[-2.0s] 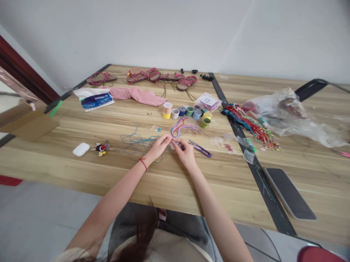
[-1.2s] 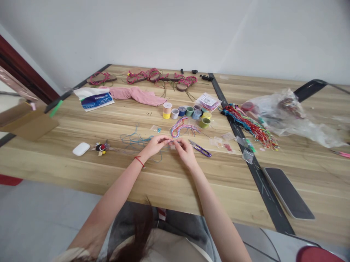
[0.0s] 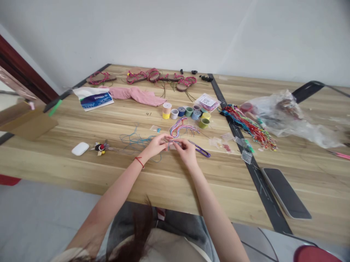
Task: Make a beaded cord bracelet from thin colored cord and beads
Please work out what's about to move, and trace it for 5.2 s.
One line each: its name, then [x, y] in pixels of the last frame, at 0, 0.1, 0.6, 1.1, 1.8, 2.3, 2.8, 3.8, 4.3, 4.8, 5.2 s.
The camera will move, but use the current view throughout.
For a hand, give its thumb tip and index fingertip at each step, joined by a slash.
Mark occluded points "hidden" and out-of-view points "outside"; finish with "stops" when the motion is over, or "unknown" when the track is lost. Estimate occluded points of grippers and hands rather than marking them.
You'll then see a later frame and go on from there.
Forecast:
left hand: [172, 144]/[172, 139] [173, 143]/[172, 142] [171, 142]/[171, 145] [171, 143]/[168, 148] [172, 143]/[169, 148] [171, 138]/[169, 142] [170, 138]/[169, 142] [170, 139]/[170, 143] [172, 140]/[171, 143] [165, 132]/[168, 138] [172, 139]/[168, 146]
right hand: [173, 143]/[172, 141] [173, 143]/[171, 143] [172, 143]/[171, 144] [171, 143]/[171, 147] [173, 143]/[172, 148] [173, 143]/[173, 149] [171, 143]/[169, 144] stops

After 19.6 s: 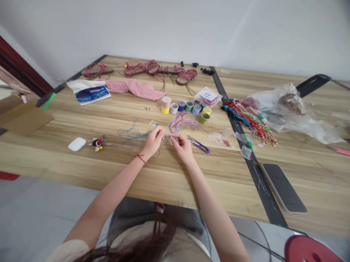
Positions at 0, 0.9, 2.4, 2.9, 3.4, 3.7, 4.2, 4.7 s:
left hand: [166, 128]/[162, 136] [170, 133]/[168, 138] [169, 131]/[167, 137] [169, 131]/[166, 137] [170, 131]/[168, 138] [171, 136]/[166, 143] [170, 137]/[166, 142] [166, 136]/[162, 140]
right hand: [170, 138]/[170, 137] [173, 136]/[174, 139] [169, 139]/[169, 137] [170, 138]/[170, 140] [169, 139]/[169, 140] [168, 143]/[167, 143] [167, 144]/[166, 144] [174, 143]/[174, 146]

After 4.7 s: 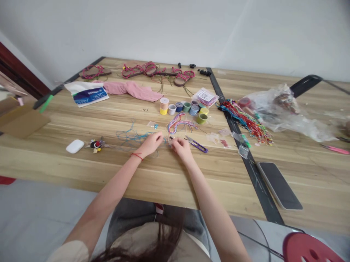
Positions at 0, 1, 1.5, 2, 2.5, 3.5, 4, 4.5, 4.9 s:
thin blue cord bracelet: [166, 140] [167, 140] [166, 140] [166, 141] [168, 144] [170, 145] [170, 145] [171, 145] [168, 143]
left hand: [165, 136]/[161, 141] [169, 135]/[171, 137] [169, 134]/[169, 137] [168, 134]/[167, 140] [170, 140]/[167, 146] [171, 144]/[170, 148] [171, 144]/[171, 148] [172, 146]/[171, 150] [171, 141]/[167, 146]
right hand: [173, 143]/[172, 146] [166, 141]/[167, 141] [166, 142]/[167, 140] [166, 142]/[167, 144] [167, 146]/[168, 148] [168, 148]/[171, 149] [168, 148]/[171, 149] [169, 149]/[171, 149] [168, 146]/[169, 147]

